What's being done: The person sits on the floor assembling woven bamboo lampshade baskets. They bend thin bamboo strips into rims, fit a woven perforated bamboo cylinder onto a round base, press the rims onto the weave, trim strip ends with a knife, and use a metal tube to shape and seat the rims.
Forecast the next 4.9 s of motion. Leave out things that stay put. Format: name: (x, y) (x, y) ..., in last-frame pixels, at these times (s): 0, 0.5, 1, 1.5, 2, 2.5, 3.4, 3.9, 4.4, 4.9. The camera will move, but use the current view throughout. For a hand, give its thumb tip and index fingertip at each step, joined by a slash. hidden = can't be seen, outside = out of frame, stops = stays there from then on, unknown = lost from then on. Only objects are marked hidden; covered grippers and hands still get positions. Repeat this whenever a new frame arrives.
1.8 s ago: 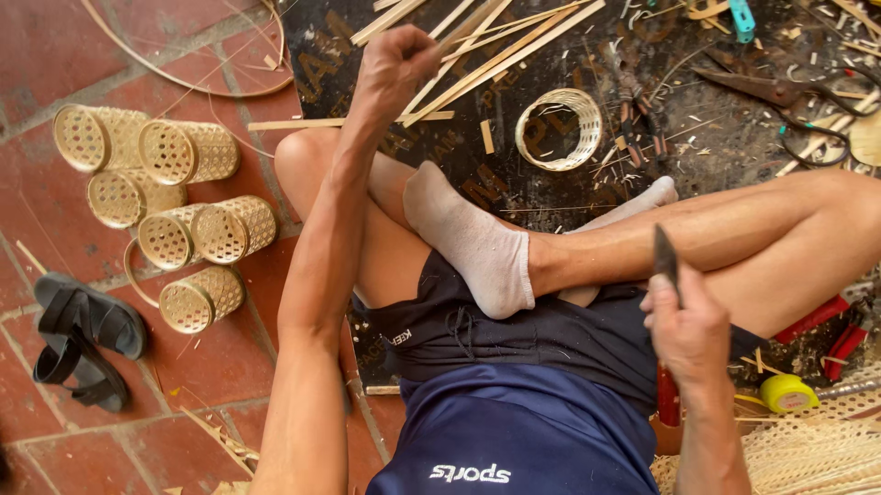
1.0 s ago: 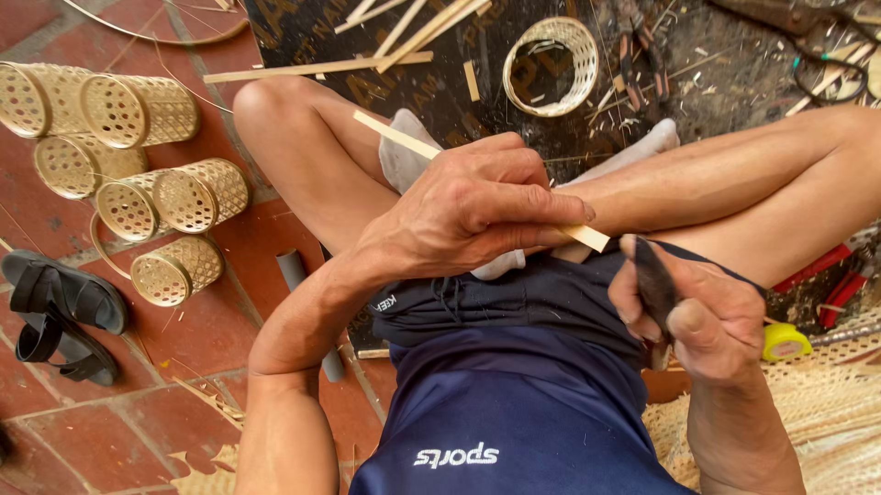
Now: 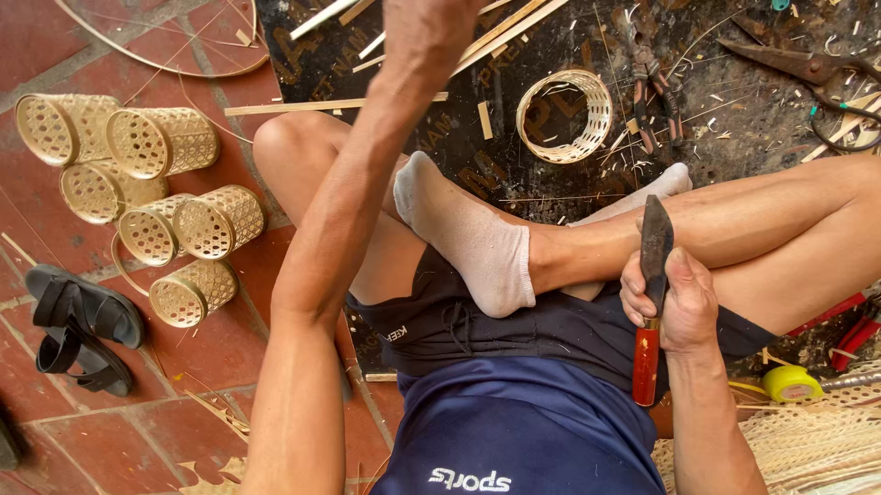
red-handled knife: (651, 300) (652, 298) (586, 173) (640, 326) (636, 361) (619, 379) (633, 405) (661, 294) (678, 228) hidden
bamboo rim strip: hidden hidden (438, 154) (475, 203) (488, 232) (501, 261) (616, 379) (664, 376) (630, 270) (604, 191)
left hand: outside (440, 11)/outside (515, 167)/(533, 141) (563, 285)/(579, 259) (563, 329)/(589, 302) (583, 369)/(611, 345) (573, 324)/(588, 304) (622, 339)/(649, 325) unknown
right hand: (687, 251)/(638, 223) (688, 251)/(636, 228) (599, 188)/(617, 126) (670, 355)/(624, 285) (666, 396)/(621, 326) (651, 408)/(611, 348) (626, 416)/(603, 334) (638, 356)/(605, 297) (660, 259)/(688, 211) (670, 191)/(646, 175)

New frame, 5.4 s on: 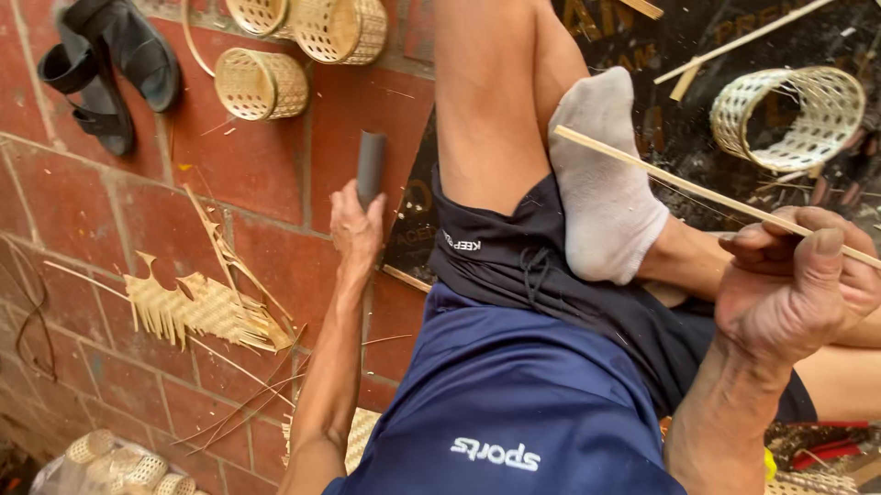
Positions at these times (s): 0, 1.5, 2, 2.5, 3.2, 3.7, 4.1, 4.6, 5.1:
gray tube: (369, 179) (653, 238) (695, 350) (659, 210) (651, 311) (656, 282) (415, 215) (402, 228) (381, 248)
bamboo rim strip: (716, 197) (600, 299) (598, 321) (665, 213) (615, 303) (591, 290) (677, 255) (621, 233) (583, 291)
left hand: (382, 194)/(355, 173) (607, 229)/(628, 232) (583, 293)/(602, 336) (633, 230)/(670, 178) (603, 283)/(602, 316) (577, 277)/(577, 276) (389, 235)/(402, 209) (373, 163)/(378, 142) (544, 263)/(564, 260)
right hand: (822, 253)/(789, 246) (618, 325)/(639, 304) (678, 274)/(659, 268) (676, 239)/(678, 239) (639, 328)/(720, 293) (615, 297)/(650, 252) (631, 246)/(636, 225) (620, 243)/(645, 210) (605, 274)/(649, 240)

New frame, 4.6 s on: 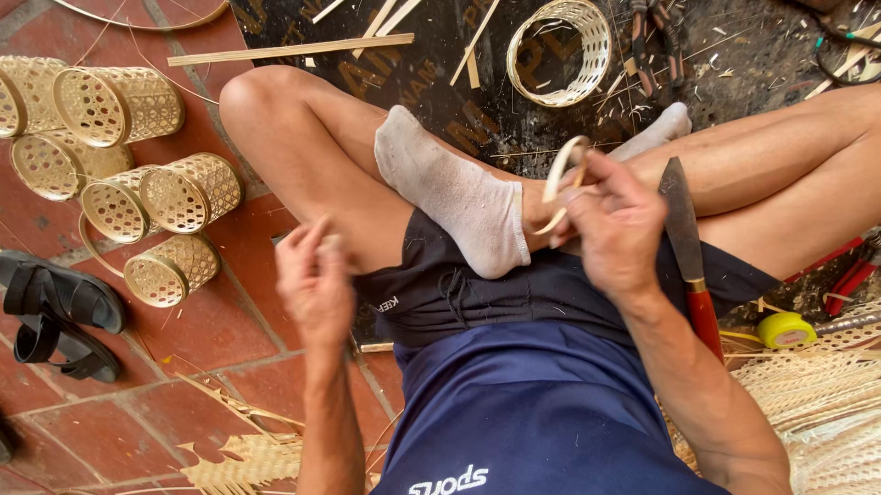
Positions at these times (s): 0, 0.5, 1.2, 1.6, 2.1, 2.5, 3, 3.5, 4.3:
gray tube: (358, 273) (317, 268) stops
open woven bamboo cylinder: (559, 54) (559, 54) (559, 54) (559, 54) (551, 63) (545, 73) (553, 79) (555, 91) (510, 202)
bamboo rim strip: (564, 183) (555, 257) (575, 198) (561, 129) (532, 81) (531, 84) (542, 114) (565, 136) (519, 210)
left hand: (329, 250)/(324, 230) (505, 255)/(521, 242) (539, 295)/(558, 267) (550, 217)/(567, 186) (519, 149)/(536, 127) (511, 127)/(520, 128) (524, 166)/(535, 153) (545, 212)/(550, 195) (490, 295)/(484, 286)
right hand: (568, 192)/(573, 151) (568, 229)/(585, 179) (635, 287)/(609, 255) (606, 213)/(592, 194) (566, 154)/(561, 142) (564, 156)/(559, 145) (586, 177)/(578, 168) (586, 203)/(583, 191) (539, 286)/(529, 262)

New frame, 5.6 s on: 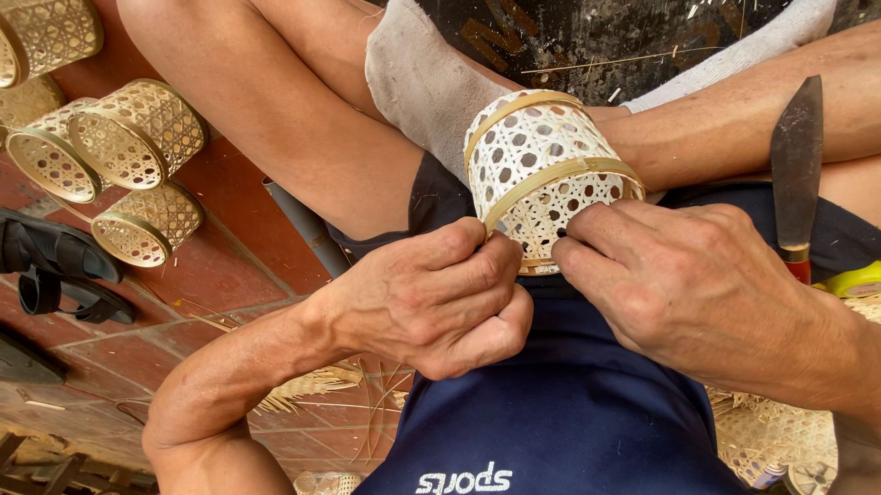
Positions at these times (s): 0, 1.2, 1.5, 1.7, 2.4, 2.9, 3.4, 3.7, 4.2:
open woven bamboo cylinder: (551, 182) (556, 178) (554, 184) (555, 185) (544, 187) (538, 144) (532, 88) (571, 87) (655, 88)
bamboo rim strip: (562, 213) (564, 211) (561, 221) (563, 222) (549, 219) (543, 151) (532, 77) (582, 94) (639, 192)
left hand: (508, 310)/(501, 289) (517, 273)/(520, 260) (516, 279)/(518, 265) (519, 276)/(521, 266) (520, 286)/(535, 247) (539, 239)/(539, 222) (533, 168)/(531, 144) (551, 190)/(575, 158) (517, 191)/(508, 149)
right hand: (594, 281)/(573, 252) (599, 251)/(596, 240) (600, 260)/(599, 249) (599, 266)/(600, 252) (600, 279)/(593, 258) (605, 226)/(589, 210) (616, 113)/(618, 38) (648, 80)/(662, 20) (708, 176)/(809, 120)

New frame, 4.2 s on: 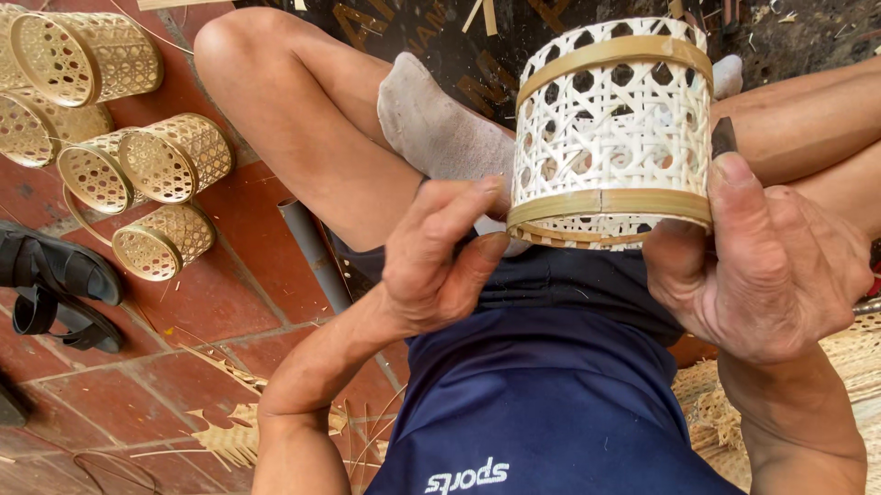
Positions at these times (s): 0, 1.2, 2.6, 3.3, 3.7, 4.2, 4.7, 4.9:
open woven bamboo cylinder: (613, 135) (650, 127) (553, 237) (551, 228) (550, 219) (555, 240) (552, 196) (556, 166)
bamboo rim strip: (608, 223) (603, 220) (568, 283) (564, 277) (561, 257) (572, 300) (564, 219) (562, 172)
left hand: (504, 228)/(494, 184) (533, 187)/(514, 144) (524, 313)/(530, 300) (515, 325)/(527, 286) (515, 317)/(532, 277) (508, 333)/(528, 313) (513, 288)/(528, 263) (513, 238)/(523, 220)
right hand: (665, 210)/(734, 158) (662, 204)/(721, 172) (604, 325)/(585, 295) (586, 320)/(568, 287) (597, 308)/(569, 271) (603, 341)/(578, 310) (584, 286)/(556, 263) (583, 249)/(571, 225)

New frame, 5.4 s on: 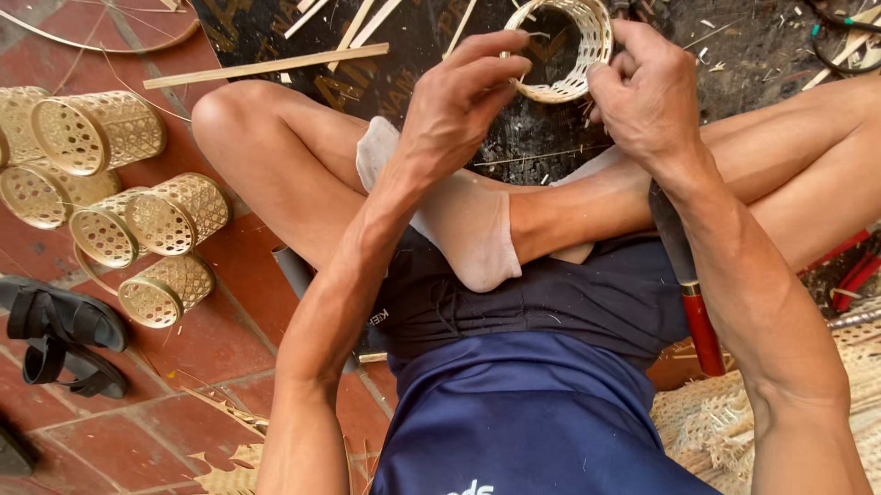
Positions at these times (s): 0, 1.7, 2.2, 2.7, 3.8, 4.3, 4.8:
open woven bamboo cylinder: (557, 48) hidden (569, 79) (546, 100) (589, 126) (655, 166) (596, 99)
bamboo rim strip: (557, 41) hidden (565, 63) (543, 88) (584, 117) (649, 155) (593, 90)

